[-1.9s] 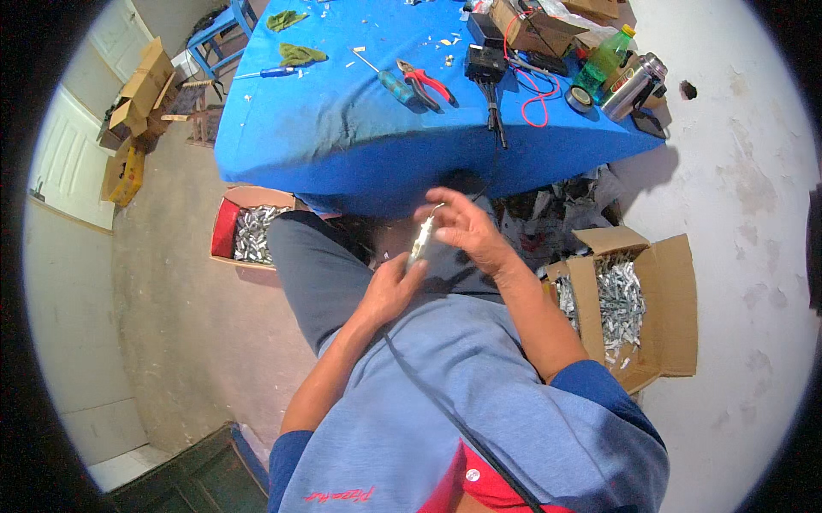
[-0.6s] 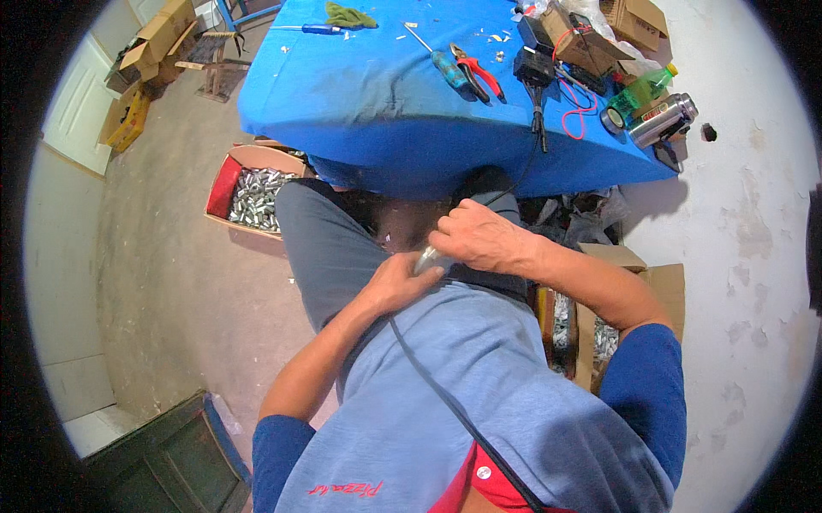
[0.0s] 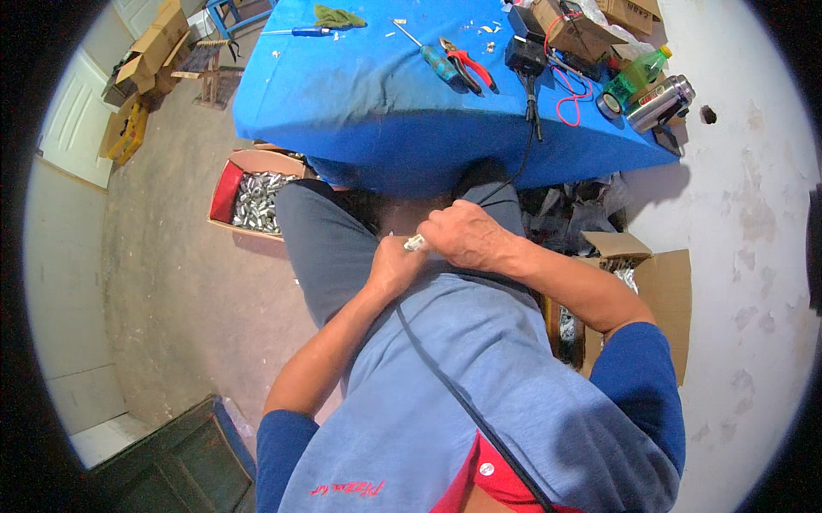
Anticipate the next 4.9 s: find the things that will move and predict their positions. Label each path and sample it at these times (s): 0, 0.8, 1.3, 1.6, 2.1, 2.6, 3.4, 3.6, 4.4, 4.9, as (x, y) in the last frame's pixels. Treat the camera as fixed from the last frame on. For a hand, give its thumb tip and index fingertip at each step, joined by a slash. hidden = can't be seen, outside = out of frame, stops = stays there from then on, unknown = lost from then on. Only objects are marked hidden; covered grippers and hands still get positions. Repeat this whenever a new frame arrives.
silver cylindrical motor assembly: (414, 244) (408, 230) (429, 251) (427, 254) (427, 255) (423, 249) (436, 256) (427, 259) (526, 125) hidden
small white plastic end piece: hidden (484, 210) (487, 248) (473, 238) (457, 240) (472, 224) hidden hidden hidden hidden
left hand: (429, 244)/(419, 256) (430, 220)/(422, 245) (450, 233)/(434, 258) (449, 244)/(437, 259) (448, 250)/(448, 258) (451, 246)/(440, 264) (460, 262)/(451, 270) (453, 265)/(453, 258) (417, 224)/(416, 245) (397, 219)/(401, 234)
right hand: (433, 243)/(437, 239) (487, 219)/(476, 214) (473, 261)/(472, 242) (454, 245)/(450, 233) (441, 247)/(442, 246) (454, 235)/(447, 233) (514, 243)/(510, 238) (436, 256)/(439, 248) (553, 133)/(543, 125) (345, 168)/(342, 160)

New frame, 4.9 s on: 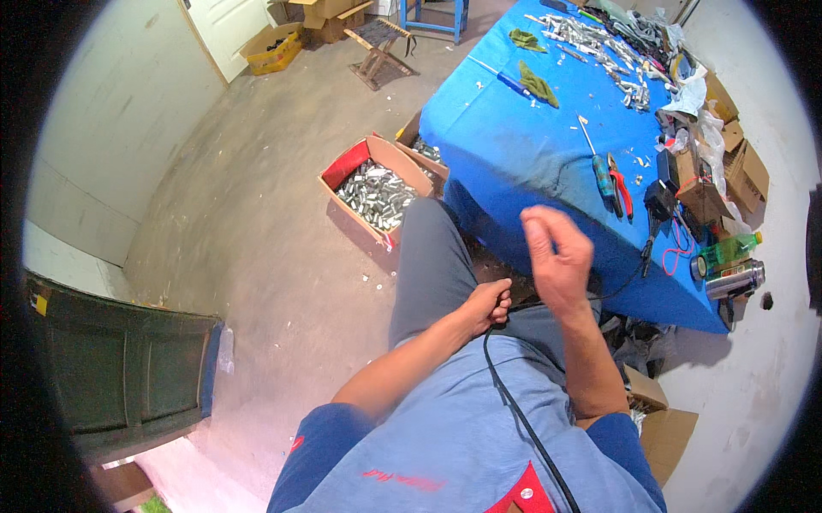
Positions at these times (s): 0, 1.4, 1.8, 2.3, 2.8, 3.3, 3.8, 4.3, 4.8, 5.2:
long white and silver motor assembly: hidden hidden hidden (627, 97) (627, 96) (632, 97) (594, 165) (562, 257) (555, 274) (543, 292)
left hand: (507, 280)/(503, 293) (540, 290)/(528, 296) (479, 274)/(478, 282) (484, 301)/(479, 300) (486, 296)/(481, 300) (483, 294)/(481, 292) (489, 251)/(485, 267) (534, 253)/(529, 285) (542, 296)/(529, 311) (535, 312)/(519, 327)
right hand: (533, 227)/(530, 219) (378, 373)/(360, 377) (558, 164)/(560, 164) (623, 122)/(626, 123) (623, 106)/(627, 113) (647, 116)/(644, 119) (626, 170)/(618, 175) (577, 240)/(573, 253) (557, 284)/(560, 263) (545, 304)/(557, 285)

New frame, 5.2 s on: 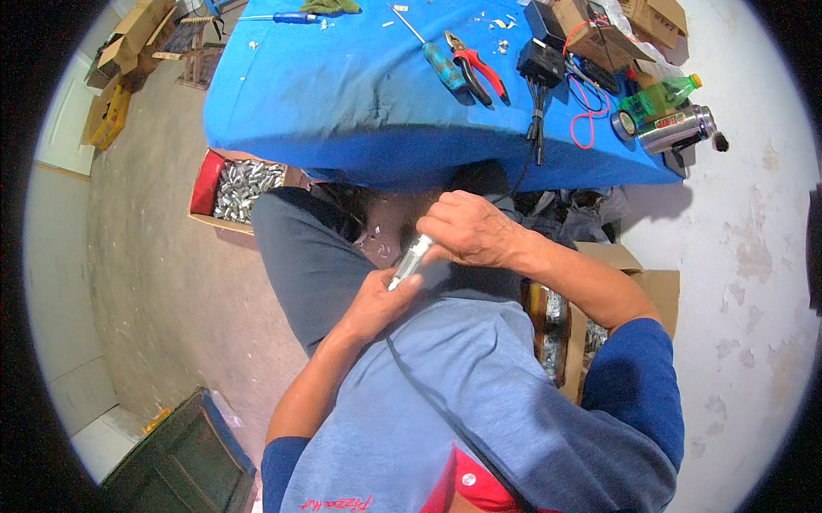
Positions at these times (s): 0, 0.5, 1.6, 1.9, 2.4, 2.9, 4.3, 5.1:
long white and silver motor assembly: (411, 260) (425, 296) (422, 290) (445, 284) (457, 302) (453, 298) (401, 278) (410, 284)
thin white plastic strip piece: hidden hidden hidden hidden hidden hidden (481, 315) (432, 293)
left hand: (419, 277)/(414, 295) (440, 304)/(428, 311) (436, 295)/(425, 307) (456, 289)/(441, 300) (464, 306)/(449, 307) (461, 305)/(449, 305) (404, 245)/(409, 266) (406, 235)/(415, 260)
right hand: (427, 263)/(433, 233) (444, 290)/(446, 259) (441, 260)/(445, 268) (476, 242)/(461, 260) (477, 268)/(468, 274) (471, 264)/(461, 270) (479, 321)/(476, 296) (443, 302)/(439, 293)

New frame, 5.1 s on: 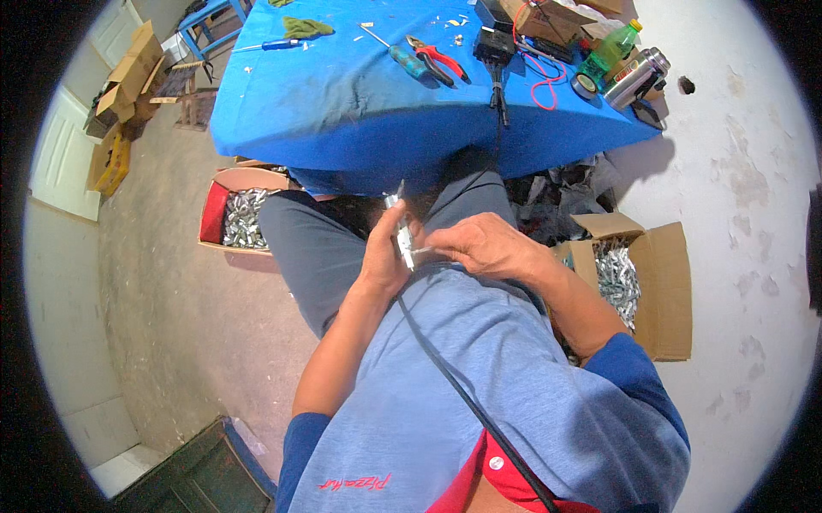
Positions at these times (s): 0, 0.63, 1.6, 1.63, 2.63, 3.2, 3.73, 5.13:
long white and silver motor assembly: (402, 236) (411, 238) (414, 239) (417, 239) (433, 229) (430, 234) (437, 239) (429, 238)
thin white plastic strip piece: (426, 250) hidden (630, 269) (631, 271) hidden hidden hidden hidden
left hand: (396, 202)/(408, 225) (412, 207)/(417, 227) (428, 219)/(426, 246) (428, 221)/(425, 249) (447, 232)/(441, 254) (448, 240)/(434, 267) (455, 243)/(442, 270) (446, 248)/(433, 268)
right hand: (438, 255)/(434, 250) (460, 256)/(454, 253) (631, 276)/(638, 273) (627, 271)/(634, 268) (450, 199)/(432, 198) (451, 196)/(429, 198) (450, 193)/(436, 204) (447, 234)/(455, 217)

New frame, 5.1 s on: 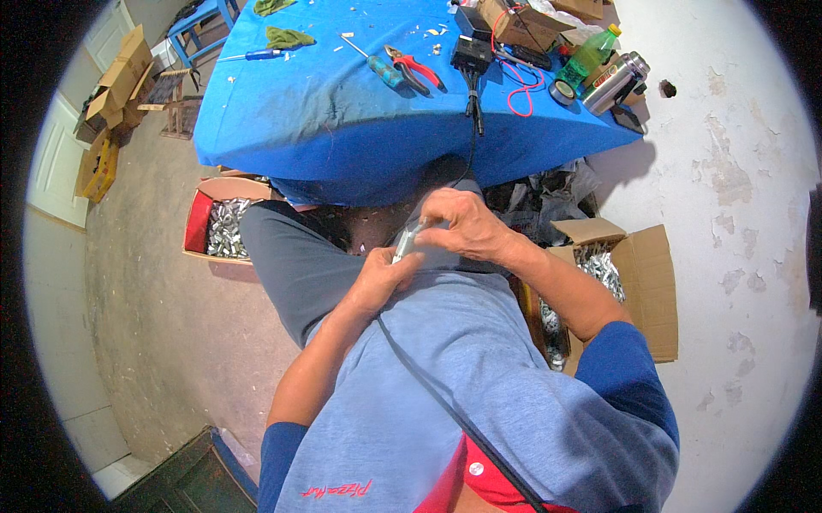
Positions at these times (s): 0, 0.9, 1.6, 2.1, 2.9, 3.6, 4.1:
long white and silver motor assembly: (403, 246) (399, 245) (380, 243) (379, 238) (380, 229) (390, 215) (399, 173)
left hand: (421, 256)/(409, 276) (416, 256)/(405, 271) (390, 239)/(380, 264) (369, 232)/(377, 263) (366, 228)/(386, 255) (363, 220)/(400, 244) (324, 194)/(358, 226)
right hand: (421, 242)/(428, 225) (414, 234)/(421, 222) (390, 211)/(384, 215) (385, 197)/(389, 208) (396, 210)/(387, 224) (392, 210)/(380, 218) (402, 156)/(397, 168)

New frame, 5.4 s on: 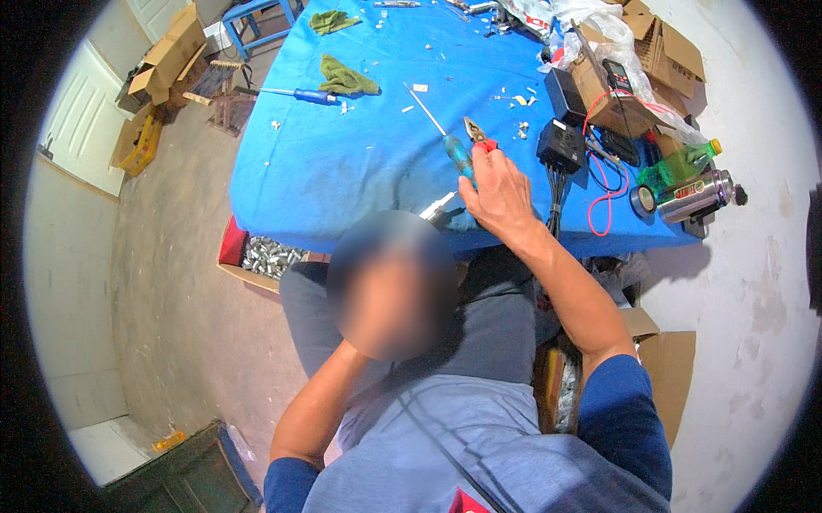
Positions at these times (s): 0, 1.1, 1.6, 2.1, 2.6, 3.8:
long white and silver motor assembly: (433, 209) (450, 206) (450, 202) (436, 211) (428, 204) (438, 203)
teal-handled screwdriver: (447, 139) (523, 288) (527, 294) (518, 289) stops
left hand: (417, 257)/(407, 268) (436, 256)/(421, 264) (437, 251)/(429, 272) (433, 240)/(431, 266) (431, 242)/(427, 262) (428, 234)/(415, 250)
right hand: (463, 179)/(476, 157) (551, 321)/(552, 296) (553, 326)/(554, 311) (545, 326)/(546, 308) (544, 330)/(536, 294) (530, 325)/(528, 295)

